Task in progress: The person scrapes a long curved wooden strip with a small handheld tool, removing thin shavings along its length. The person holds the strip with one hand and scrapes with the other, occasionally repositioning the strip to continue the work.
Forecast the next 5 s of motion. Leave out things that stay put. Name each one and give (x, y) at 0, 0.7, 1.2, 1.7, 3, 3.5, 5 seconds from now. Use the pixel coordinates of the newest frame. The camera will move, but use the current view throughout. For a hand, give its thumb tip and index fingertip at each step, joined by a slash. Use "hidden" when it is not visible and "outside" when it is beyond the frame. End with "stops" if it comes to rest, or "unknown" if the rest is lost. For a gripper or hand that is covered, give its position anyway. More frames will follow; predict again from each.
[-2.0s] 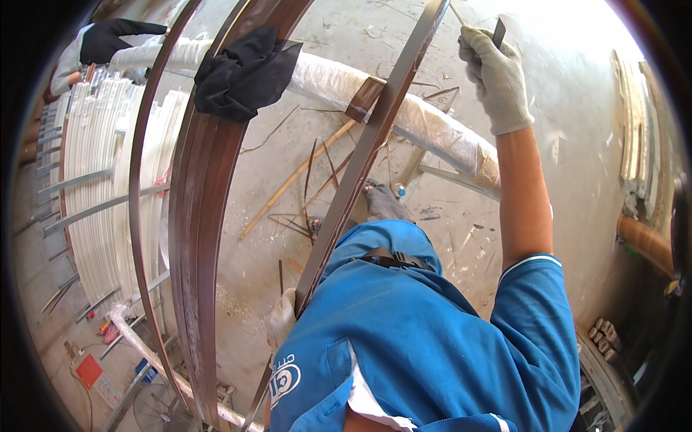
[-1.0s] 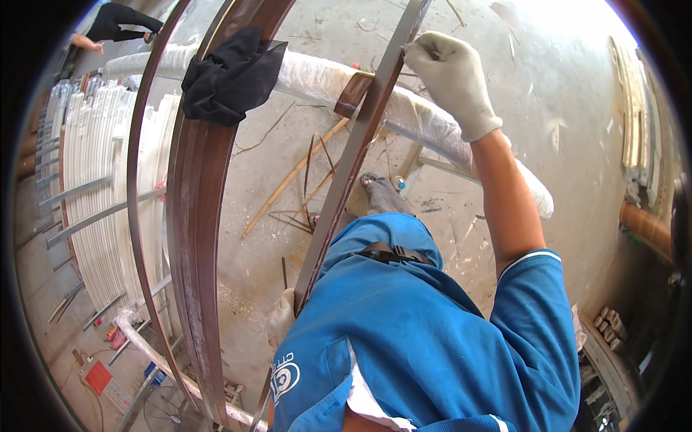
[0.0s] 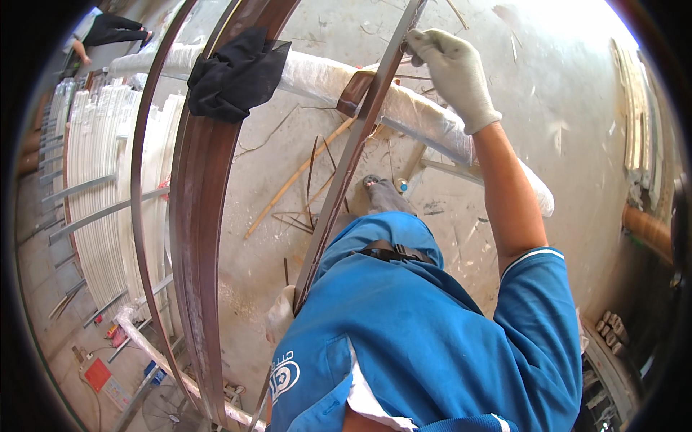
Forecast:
small flat black scraper blade: (429, 43) (430, 31) (424, 41) (414, 27) (408, 23) (405, 18) (426, 31)
left hand: (306, 304)/(292, 289) (306, 296)/(291, 281) (307, 292)/(292, 280) (313, 294)/(293, 285) (311, 300)/(293, 291) (309, 299)/(292, 289) (313, 290)/(293, 288)
right hand: (399, 37)/(406, 49) (389, 36)/(399, 40) (397, 36)/(411, 40) (401, 37)/(411, 41) (403, 31)/(410, 26) (402, 27)/(408, 23) (432, 34)/(437, 30)

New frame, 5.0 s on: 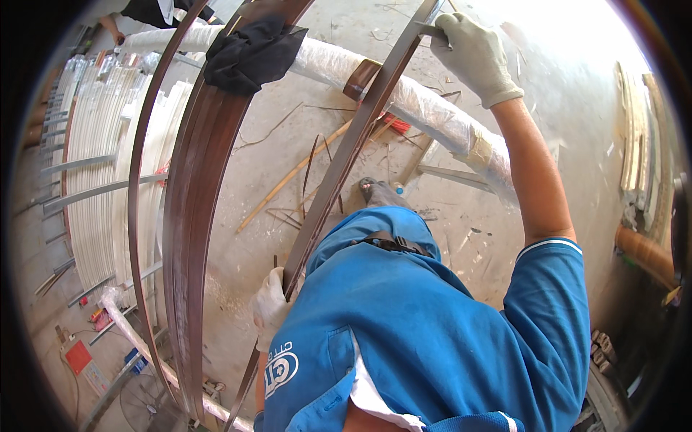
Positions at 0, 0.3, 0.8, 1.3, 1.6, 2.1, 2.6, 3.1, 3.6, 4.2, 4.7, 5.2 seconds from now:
small flat black scraper blade: (432, 31) (455, 32) (439, 30) (460, 15) (471, 13) (458, 25) (442, 30) (431, 21) (431, 16) (437, 17) (437, 19) (437, 24)
right hand: (438, 34)/(443, 31) (439, 32)/(438, 25) (415, 29)/(412, 18) (433, 15)/(427, 17) (443, 5)/(432, 20) (432, 26)/(434, 26) (416, 30)/(417, 32) (410, 23)/(409, 13) (413, 9)/(420, 11) (421, 20)/(414, 19) (414, 17)/(420, 40) (420, 17)/(420, 34)

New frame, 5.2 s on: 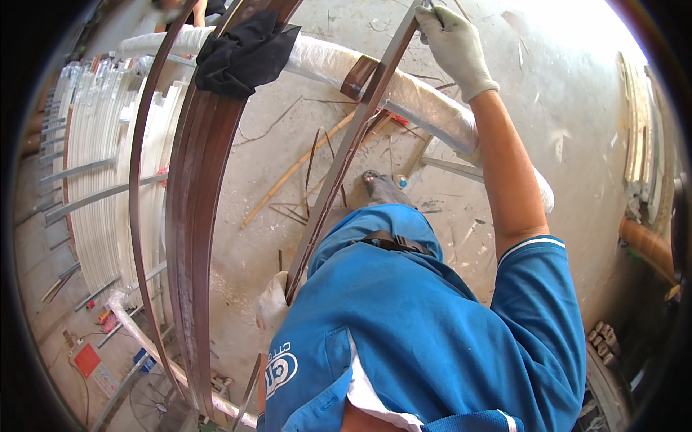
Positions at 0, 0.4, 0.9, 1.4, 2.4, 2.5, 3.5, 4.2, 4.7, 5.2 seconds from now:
long curved brown wooden strip: (336, 171) (334, 169) (334, 169) (334, 166) (338, 169) (337, 169) (338, 162) (333, 178) (323, 191) (319, 193)
small flat black scraper blade: (437, 16) (450, 8) (470, 10) (445, 15) (468, 13) (468, 13) (454, 7) (462, 1) (381, 131) (415, 131)
right hand: (418, 10)/(419, 27) (426, 9)/(426, 24) (442, 6)/(440, 15) (425, 15)/(421, 23) (447, 12)/(449, 19) (444, 12)/(445, 20) (428, 5)/(427, 14) (436, 9)/(439, 9) (387, 119)/(363, 109) (384, 137)/(374, 133)

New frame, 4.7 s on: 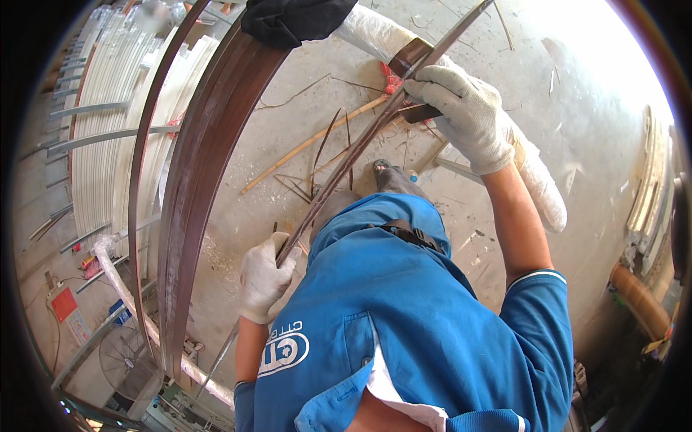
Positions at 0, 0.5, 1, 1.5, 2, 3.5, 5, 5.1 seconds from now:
long curved brown wooden strip: (348, 160) (339, 165) (335, 176) (339, 183) (319, 194) (312, 219) (314, 202) (314, 199)
small flat black scraper blade: (422, 112) (457, 120) (428, 132) (452, 85) (490, 102) (377, 166) hidden hidden
left hand: (296, 251)/(290, 248) (295, 248)/(288, 244) (300, 242)/(289, 233) (308, 241)/(296, 235) (269, 283)/(259, 272) (266, 299)/(261, 287) (266, 288)/(254, 277) (267, 288)/(255, 277)
right hand: (429, 103)/(410, 86) (424, 119)/(417, 111) (400, 142)/(398, 147) (420, 83)/(418, 88) (475, 102)/(460, 89) (341, 171)/(348, 167) (309, 269)/(275, 253) (318, 266)/(287, 255)

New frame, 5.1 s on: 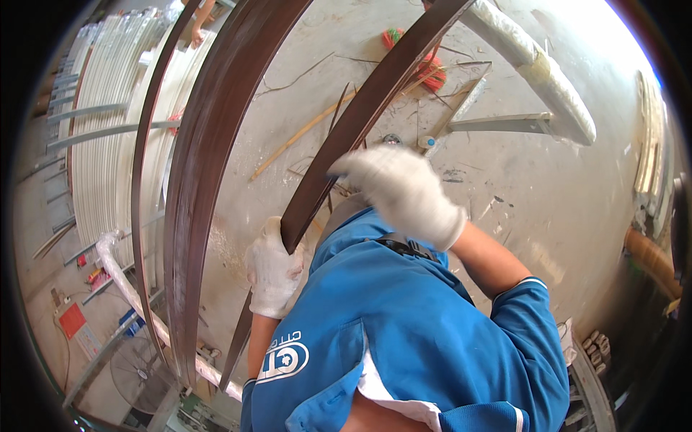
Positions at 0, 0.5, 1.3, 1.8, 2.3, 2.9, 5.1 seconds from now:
small flat black scraper blade: hidden (453, 78) (464, 81) (464, 72) (483, 29) (487, 25) (482, 19)
right hand: (371, 184)/(335, 167) (422, 62)/(430, 76) (436, 71)/(438, 64) (441, 60)/(435, 59) (446, 16)/(441, 24) (472, 23)/(457, 23) (459, 15)/(451, 16)

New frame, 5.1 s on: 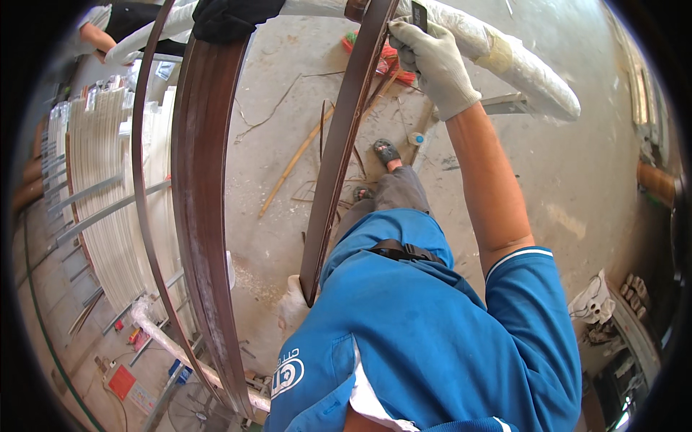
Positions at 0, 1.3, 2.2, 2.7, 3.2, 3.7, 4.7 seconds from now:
small flat black scraper blade: (419, 17) (436, 22) (424, 19) (431, 22) outside (434, 24) (405, 33)
right hand: (394, 23)/(387, 26) (406, 29)/(405, 33) (400, 31)/(395, 34) (405, 34)/(400, 33) outside (405, 28)/(401, 22) (391, 36)/(386, 8)

